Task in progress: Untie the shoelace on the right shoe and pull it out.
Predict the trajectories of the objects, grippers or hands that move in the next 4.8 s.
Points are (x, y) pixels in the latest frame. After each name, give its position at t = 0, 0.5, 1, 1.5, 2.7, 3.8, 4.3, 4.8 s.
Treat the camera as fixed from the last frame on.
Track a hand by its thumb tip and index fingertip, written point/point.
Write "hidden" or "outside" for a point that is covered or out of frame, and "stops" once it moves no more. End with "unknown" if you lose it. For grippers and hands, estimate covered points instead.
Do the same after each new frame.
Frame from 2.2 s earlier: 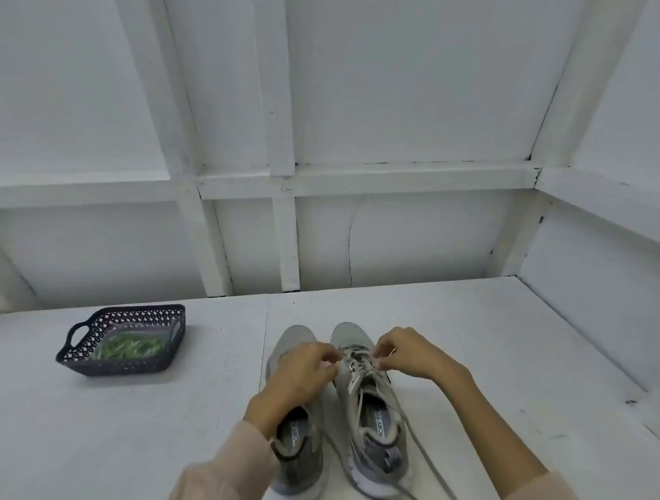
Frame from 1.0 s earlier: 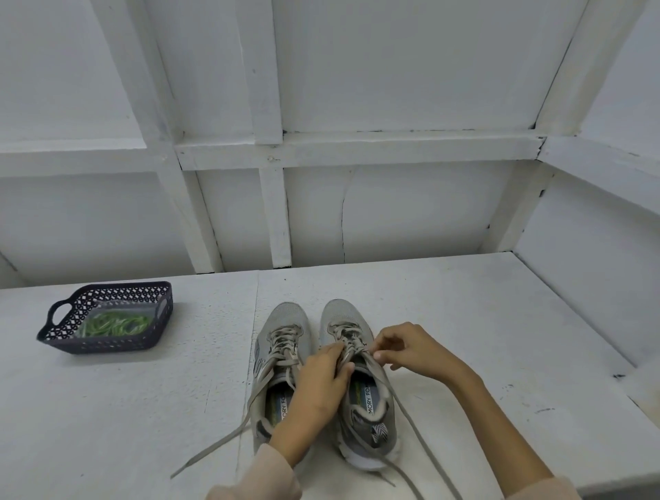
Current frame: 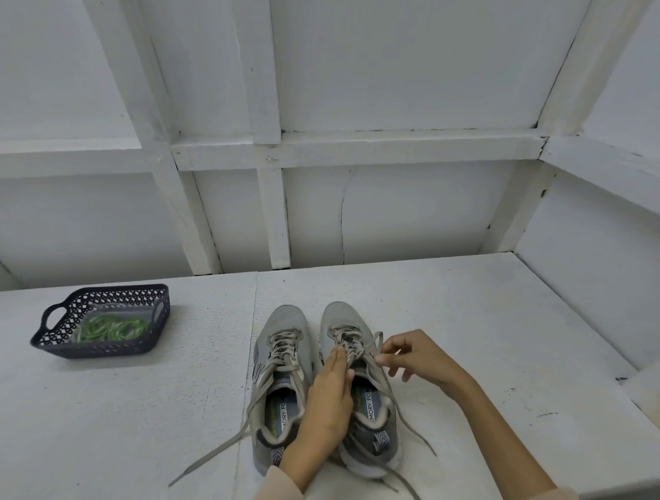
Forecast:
left hand: (349, 363)/(342, 337) (347, 366)/(338, 341) (346, 365)/(339, 340) (356, 359)/(339, 341) (334, 349)/(340, 329) (346, 356)/(341, 361) (344, 347)/(339, 349) (346, 351)/(337, 352)
right hand: (376, 360)/(379, 363) (380, 343)/(382, 350) (385, 335)/(381, 340) (372, 351)/(372, 354) (382, 354)/(385, 351) (365, 374)/(364, 344) (364, 376)/(364, 348) (365, 376)/(359, 347)

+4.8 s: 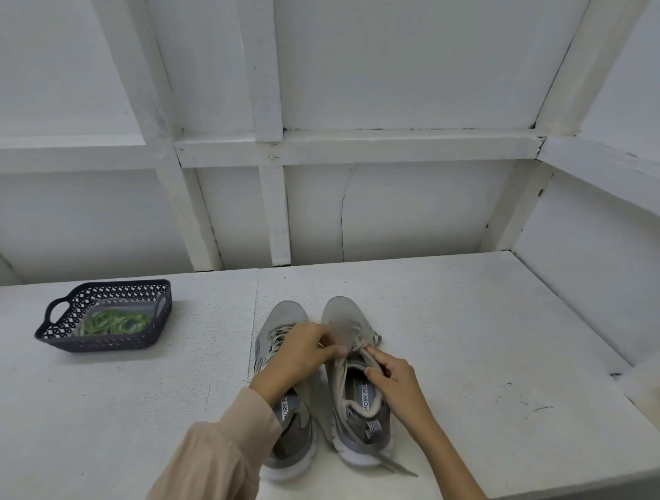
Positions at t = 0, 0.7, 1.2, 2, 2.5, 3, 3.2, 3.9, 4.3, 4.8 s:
left hand: (346, 346)/(337, 346) (328, 321)/(322, 333) (342, 330)/(330, 343) (349, 341)/(327, 360) (346, 352)/(330, 359) (336, 337)/(326, 348) (317, 316)/(314, 331) (354, 356)/(346, 341) (353, 359)/(341, 361) (354, 359)/(342, 358)
right hand: (365, 370)/(359, 342) (369, 370)/(361, 339) (372, 364)/(362, 339) (372, 364)/(363, 341) (371, 364)/(365, 341) (371, 365)/(364, 341) (372, 365)/(365, 341) (369, 344)/(366, 344) (366, 330)/(368, 338) (369, 331)/(371, 339)

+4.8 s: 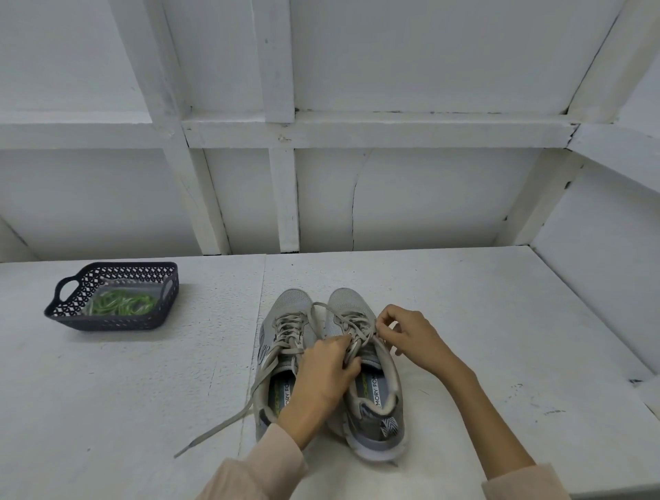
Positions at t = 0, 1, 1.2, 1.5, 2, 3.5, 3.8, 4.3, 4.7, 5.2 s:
left hand: (359, 352)/(347, 350) (358, 351)/(348, 350) (359, 351)/(349, 350) (359, 353)/(348, 355) (358, 354)/(348, 357) (360, 352)/(349, 355) (359, 353)/(347, 357) (355, 333)/(350, 339) stops
right hand: (377, 324)/(378, 332) (389, 320)/(391, 329) (374, 332)/(380, 344) (386, 318)/(388, 331) (377, 335)/(375, 341) (396, 325)/(393, 326) (395, 326)/(391, 329) (393, 338)/(386, 337) (370, 366)/(368, 336) (374, 367)/(367, 339)

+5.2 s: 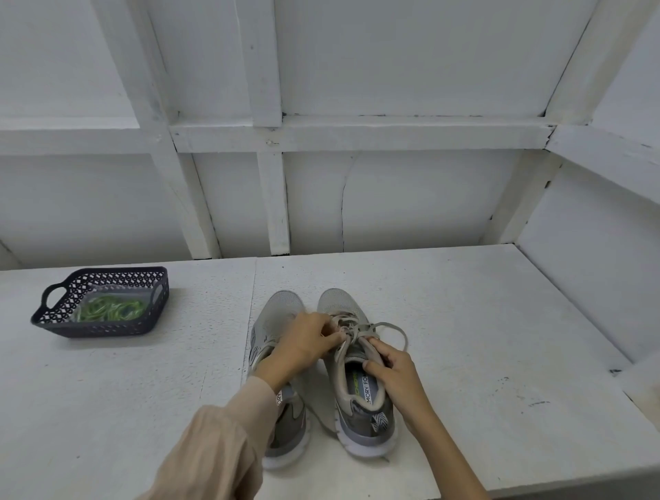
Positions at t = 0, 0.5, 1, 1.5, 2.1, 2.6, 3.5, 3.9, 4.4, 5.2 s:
left hand: (343, 334)/(333, 339) (338, 327)/(330, 335) (341, 333)/(336, 335) (344, 333)/(335, 314) (335, 313)/(319, 293) (347, 332)/(335, 305) (329, 311)/(325, 329) (336, 317)/(331, 328) (341, 328)/(334, 338) (334, 318)/(331, 328)

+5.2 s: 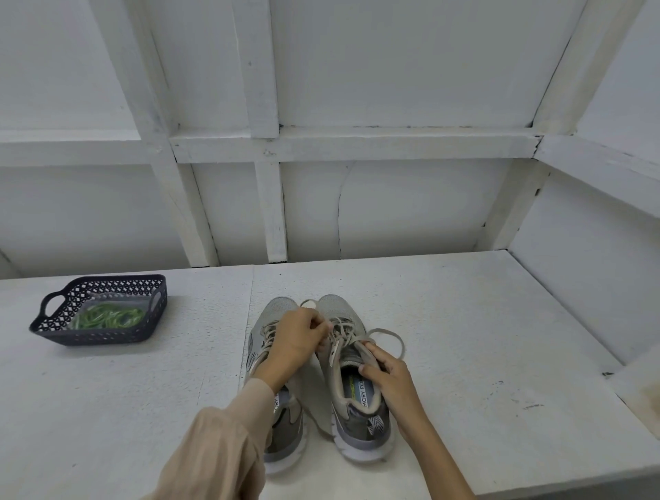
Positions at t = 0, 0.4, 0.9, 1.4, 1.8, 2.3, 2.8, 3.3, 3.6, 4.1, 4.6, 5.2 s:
left hand: (330, 323)/(327, 333) (330, 320)/(325, 330) (334, 328)/(320, 324) (346, 347)/(335, 344) (343, 349)/(340, 335) (360, 353)/(354, 345) (353, 355)/(354, 344) (344, 359)/(331, 322) (340, 364)/(325, 330) (340, 364)/(329, 332) stops
right hand: (360, 368)/(355, 343) (360, 368)/(354, 343) (366, 347)/(354, 341) (357, 338)/(355, 342) (358, 334)/(360, 339) (355, 326)/(358, 332) (357, 324)/(359, 330) (354, 329)/(358, 336) (367, 318)/(366, 326) (358, 324)/(360, 339) (354, 336)/(358, 341) (370, 320)/(370, 328)

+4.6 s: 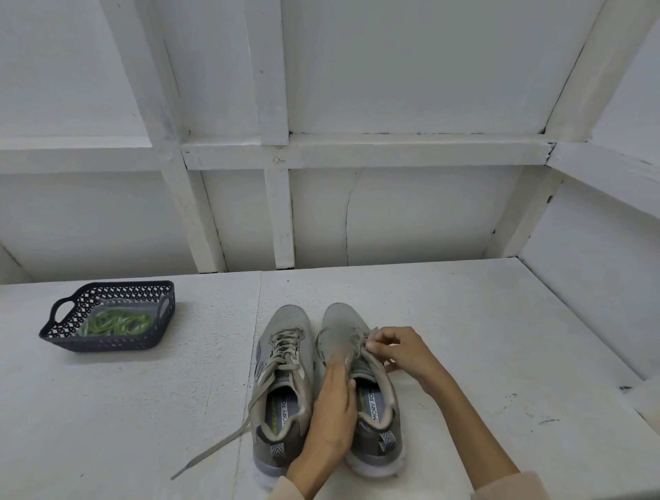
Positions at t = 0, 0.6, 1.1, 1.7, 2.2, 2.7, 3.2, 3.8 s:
left hand: (350, 375)/(341, 342) (349, 374)/(342, 343) (350, 375)/(342, 341) (350, 374)/(342, 341) (350, 365)/(343, 331) (350, 342)/(345, 349) (350, 339)/(338, 344) (345, 333)/(338, 340)
right hand: (364, 346)/(368, 351) (380, 329)/(380, 338) (361, 342)/(367, 353) (364, 337)/(362, 349) (387, 335)/(388, 353) (361, 368)/(362, 350) stops

